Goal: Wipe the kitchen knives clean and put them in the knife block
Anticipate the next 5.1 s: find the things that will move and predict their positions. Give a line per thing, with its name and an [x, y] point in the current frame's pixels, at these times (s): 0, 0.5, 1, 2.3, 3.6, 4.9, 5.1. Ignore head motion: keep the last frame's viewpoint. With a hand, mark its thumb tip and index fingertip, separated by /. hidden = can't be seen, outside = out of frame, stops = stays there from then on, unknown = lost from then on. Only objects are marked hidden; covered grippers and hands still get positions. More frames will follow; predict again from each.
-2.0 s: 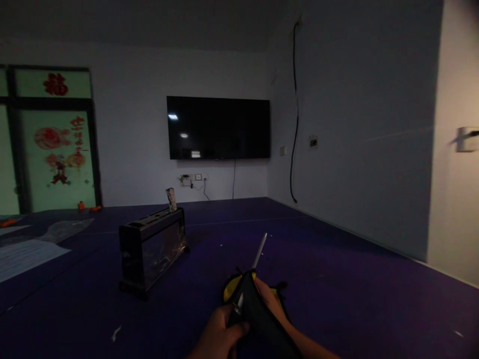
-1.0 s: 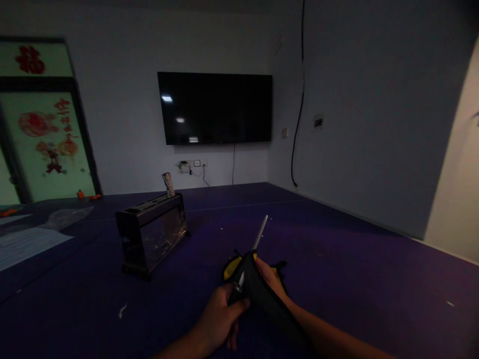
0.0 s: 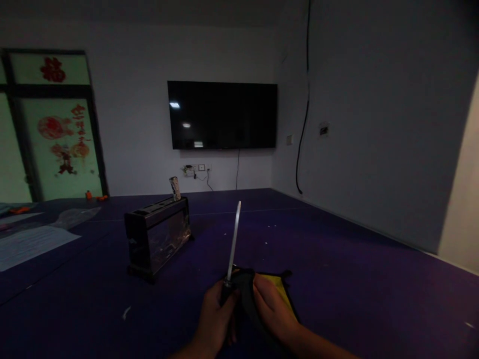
honing steel with black handle: [231, 261] [242, 265] [236, 262] [232, 257] [237, 260] [237, 257] [245, 262]
left hand: [239, 286]/[237, 299] [249, 295]/[248, 303] [245, 293]/[242, 296] [237, 284]/[233, 283] [241, 289]/[241, 288] [239, 286]/[238, 284] [244, 291]/[243, 285]
right hand: [249, 284]/[235, 286] [249, 286]/[236, 291] [253, 284]/[239, 290] [260, 283]/[250, 276] [248, 285]/[235, 287] stops

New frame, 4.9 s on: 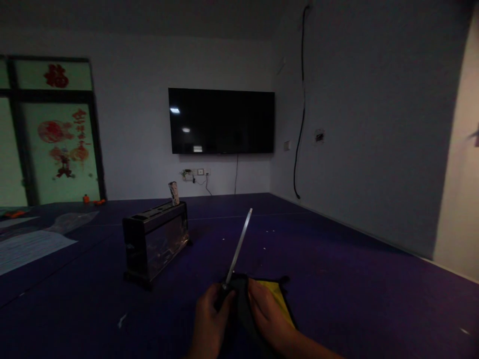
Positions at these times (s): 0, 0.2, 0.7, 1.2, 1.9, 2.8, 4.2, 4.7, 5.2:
honing steel with black handle: [234, 262] [242, 267] [235, 261] [242, 266] [245, 266] [242, 267] [105, 164] [110, 192] hidden
yellow and gray cloth: [257, 304] [256, 304] [257, 304] [258, 307] [259, 306] [258, 306] [274, 327] stops
left hand: [236, 291]/[235, 290] [240, 296]/[240, 291] [233, 292]/[231, 289] [238, 296]/[235, 292] [238, 296]/[235, 293] [232, 288]/[236, 302] [81, 170]/[68, 170] [70, 190]/[86, 189] unknown
right hand: [244, 291]/[231, 290] [244, 291]/[230, 289] [244, 292]/[231, 297] [244, 292]/[233, 298] [245, 291]/[236, 302] [249, 288]/[235, 300] [251, 318]/[245, 319] stops

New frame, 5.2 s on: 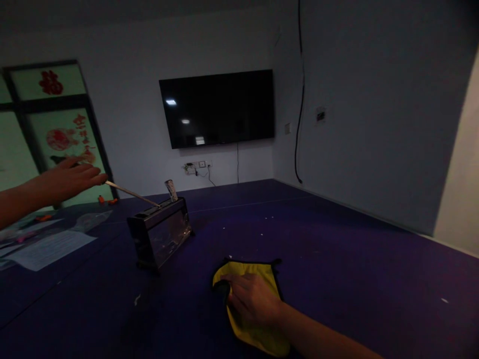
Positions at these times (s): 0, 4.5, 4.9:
honing steel with black handle: hidden [231, 183] [276, 180]
yellow and gray cloth: [251, 301] [230, 304] [230, 304]
black and steel knife block: [161, 233] [237, 218] [284, 209]
right hand: [229, 298]/[228, 297] [264, 187]/[274, 173] [290, 194]/[327, 180]

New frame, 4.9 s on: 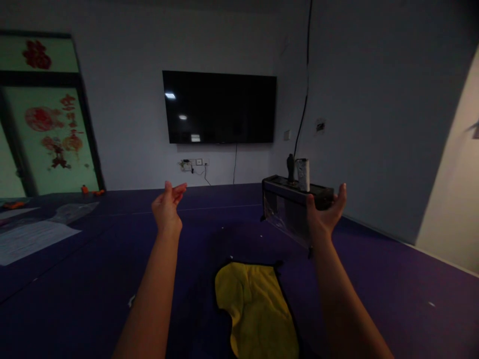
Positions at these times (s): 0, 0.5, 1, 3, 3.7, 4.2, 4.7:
honing steel with black handle: [290, 182] [298, 190] [293, 191] [301, 188] stops
yellow and gray cloth: [254, 306] [254, 306] [254, 306] [333, 260] [346, 268] stops
black and steel knife block: [296, 211] [298, 220] [296, 221] [305, 221] stops
left hand: [170, 183]/[182, 188] [184, 186]/[185, 189] [190, 191]/[187, 192] [167, 183]/[173, 183] [260, 230]/[262, 248] [268, 229]/[253, 257] [265, 228]/[253, 253]
right hand: [306, 196]/[344, 185] [307, 206]/[344, 202] [303, 205]/[334, 201] [339, 212]/[344, 223] [252, 191]/[225, 199] [231, 211]/[220, 216] [230, 210]/[219, 217]

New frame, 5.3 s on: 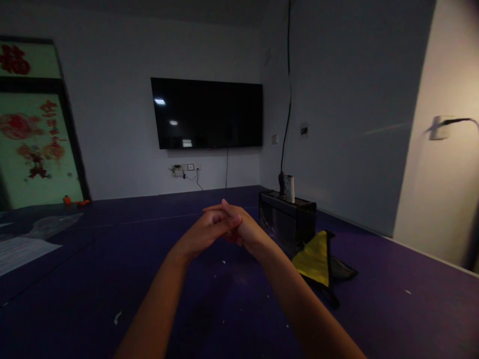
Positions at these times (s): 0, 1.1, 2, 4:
honing steel with black handle: [282, 191] [282, 191] [282, 191] [249, 174]
black and steel knife block: [287, 221] [287, 221] [287, 221] [245, 211]
left hand: [240, 217]/[241, 235] [138, 197]/[133, 194] [135, 193]/[130, 192] [215, 206]/[204, 182]
right hand: [221, 200]/[205, 215] [324, 187]/[318, 189] [291, 201]/[323, 198] [298, 176]/[283, 168]

